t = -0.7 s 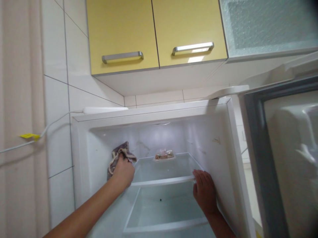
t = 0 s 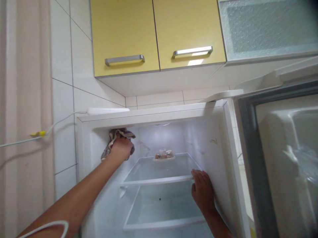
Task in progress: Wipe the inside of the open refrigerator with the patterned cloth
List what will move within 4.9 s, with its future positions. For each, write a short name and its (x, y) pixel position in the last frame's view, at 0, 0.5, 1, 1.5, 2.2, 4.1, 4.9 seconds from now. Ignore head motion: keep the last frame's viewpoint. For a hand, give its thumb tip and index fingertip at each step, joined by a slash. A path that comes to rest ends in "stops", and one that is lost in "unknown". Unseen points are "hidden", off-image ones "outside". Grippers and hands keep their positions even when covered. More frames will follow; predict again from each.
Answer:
gray patterned cloth: (118, 141) (133, 137) (129, 143) (110, 167) hidden (145, 138) (159, 136)
left hand: (130, 147)/(130, 149) (140, 143)/(139, 144) (137, 150)/(138, 151) (114, 184)/(122, 171) unknown

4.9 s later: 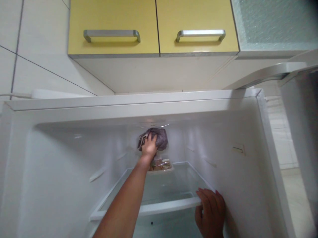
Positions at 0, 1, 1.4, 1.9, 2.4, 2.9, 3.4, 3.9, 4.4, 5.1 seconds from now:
gray patterned cloth: (154, 140) (176, 151) (179, 156) (188, 151) (235, 181) (208, 160) (191, 151) (190, 152) (210, 163) (202, 138)
left hand: (156, 146)/(156, 136) (184, 154)/(183, 151) (188, 160)/(185, 158) (186, 152)/(181, 140) unknown
right hand: (203, 203)/(196, 194) (202, 204)/(196, 195) (202, 204)/(196, 194) (207, 211)/(196, 193) (220, 207)/(202, 179) (199, 169)/(197, 161) (187, 160)/(185, 158) (182, 163)/(183, 160) (203, 185)/(198, 175) (188, 145)/(188, 139)

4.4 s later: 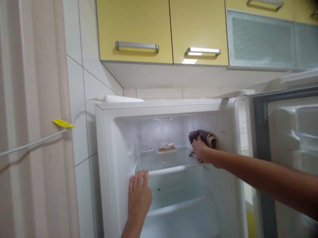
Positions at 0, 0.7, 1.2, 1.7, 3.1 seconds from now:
gray patterned cloth: (204, 143) (198, 127) (187, 132) (193, 138) (193, 136)
right hand: (199, 157)/(195, 152) (188, 132)/(188, 128) (183, 136)/(180, 134) (188, 141)/(187, 142) (188, 139)/(185, 134)

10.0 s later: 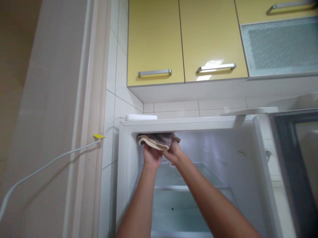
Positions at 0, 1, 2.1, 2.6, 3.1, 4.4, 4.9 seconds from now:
gray patterned cloth: (158, 141) (154, 137) hidden hidden (213, 138) (171, 135) (198, 134)
left hand: (148, 138)/(153, 134) (141, 128)/(151, 116) unknown
right hand: (162, 133)/(157, 135) (212, 189)/(209, 183) stops

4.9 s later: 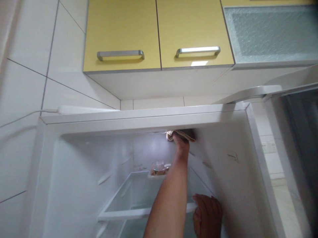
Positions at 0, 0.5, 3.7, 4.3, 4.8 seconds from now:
gray patterned cloth: (181, 136) hidden (196, 184) (192, 201) (191, 204)
right hand: (198, 210)/(193, 200) (198, 209)/(193, 200) (208, 191)/(195, 178) (213, 190)/(195, 187) (208, 192)/(190, 190)

